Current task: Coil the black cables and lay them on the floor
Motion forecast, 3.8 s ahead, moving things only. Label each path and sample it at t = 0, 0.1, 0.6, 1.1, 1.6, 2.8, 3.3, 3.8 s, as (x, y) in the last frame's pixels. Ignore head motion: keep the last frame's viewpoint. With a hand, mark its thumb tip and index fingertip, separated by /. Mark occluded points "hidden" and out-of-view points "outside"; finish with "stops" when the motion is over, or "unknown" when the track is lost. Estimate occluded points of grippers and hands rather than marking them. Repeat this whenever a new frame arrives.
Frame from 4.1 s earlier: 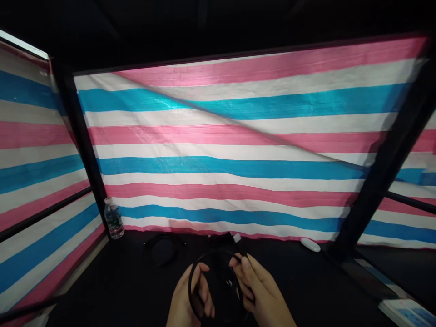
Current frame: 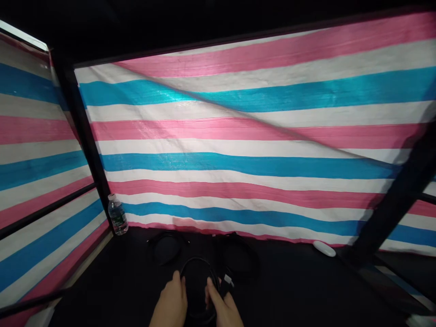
black cable: hidden (192, 280) (167, 245) (167, 246) (167, 249) (168, 250) (167, 251) (164, 249)

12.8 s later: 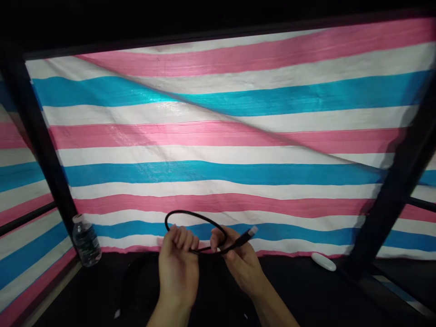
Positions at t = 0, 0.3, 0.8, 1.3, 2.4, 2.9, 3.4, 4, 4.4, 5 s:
black cable: (198, 232) (222, 230) (219, 234) (208, 238) (208, 233) (211, 239) (228, 225) (225, 229) (201, 228) (213, 237)
left hand: (182, 223)/(174, 245) (214, 258)/(206, 245) (202, 236)/(200, 250) (200, 245)/(198, 247) (195, 226)/(194, 242) (209, 244)/(204, 251) (199, 228)/(185, 221) (208, 233)/(213, 239) (193, 226)/(186, 245) (205, 247)/(191, 263)
right hand: (227, 253)/(215, 231) (250, 215)/(239, 219) (249, 242)/(238, 247) (236, 245)/(219, 245) (218, 239)/(218, 252) (219, 230)/(220, 242) (247, 217)/(249, 239) (246, 228)/(245, 250) (206, 237)/(211, 247) (223, 227)/(237, 250)

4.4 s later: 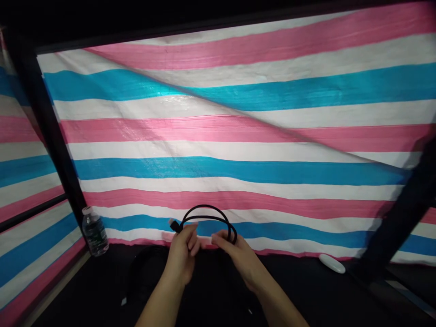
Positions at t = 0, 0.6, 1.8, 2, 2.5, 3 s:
black cable: (206, 223) (219, 233) (217, 246) (218, 252) (195, 226) (201, 231)
left hand: (198, 221)/(191, 240) (211, 242)/(196, 258) unknown
right hand: (212, 233)/(216, 243) (230, 224)/(243, 247) (220, 253)/(220, 235) (223, 261)/(221, 240) (210, 254)/(213, 238) (222, 233)/(228, 237)

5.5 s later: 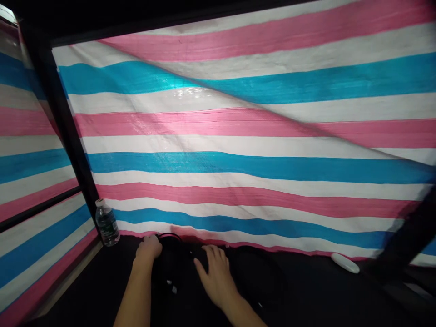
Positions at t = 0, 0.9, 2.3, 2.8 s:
black cable: (169, 254) (181, 257) stops
black cable: (258, 276) (258, 276) (264, 210) (251, 260)
left hand: (161, 243)/(157, 239) (234, 267)/(237, 242) (223, 235)/(216, 248) (265, 264)/(268, 280)
right hand: (200, 259)/(202, 249) (248, 268)/(241, 268) (327, 208)/(314, 217) (265, 258)/(243, 251)

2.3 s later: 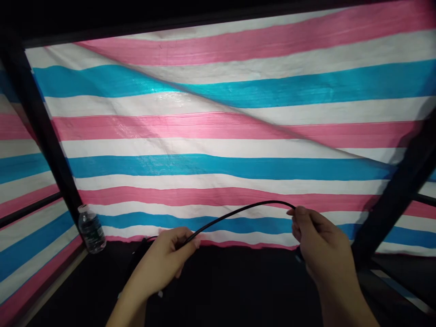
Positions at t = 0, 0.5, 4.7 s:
black cable: (242, 210) (227, 259) (176, 244)
left hand: (202, 237)/(197, 249) (239, 263)/(243, 278) (171, 219)/(171, 229)
right hand: (297, 206)/(288, 214) (242, 256)/(222, 251) (257, 240)/(253, 239)

